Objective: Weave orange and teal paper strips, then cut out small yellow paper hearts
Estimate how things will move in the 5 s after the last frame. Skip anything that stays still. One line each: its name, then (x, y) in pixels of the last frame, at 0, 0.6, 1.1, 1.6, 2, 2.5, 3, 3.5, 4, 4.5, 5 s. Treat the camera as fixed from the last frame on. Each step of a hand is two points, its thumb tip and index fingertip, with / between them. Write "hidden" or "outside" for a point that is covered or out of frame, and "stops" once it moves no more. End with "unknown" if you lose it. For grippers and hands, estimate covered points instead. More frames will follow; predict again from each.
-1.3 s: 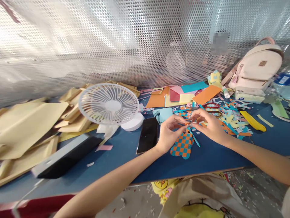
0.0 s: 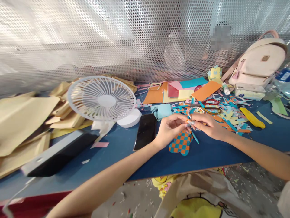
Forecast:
right hand: (190, 122)/(195, 131) (188, 124)/(195, 131) (189, 124)/(190, 126) (191, 123)/(191, 126) (191, 122)/(191, 126) (191, 122)/(192, 125) (191, 122)/(191, 126) (191, 123)/(193, 129) (190, 123)/(198, 129) stops

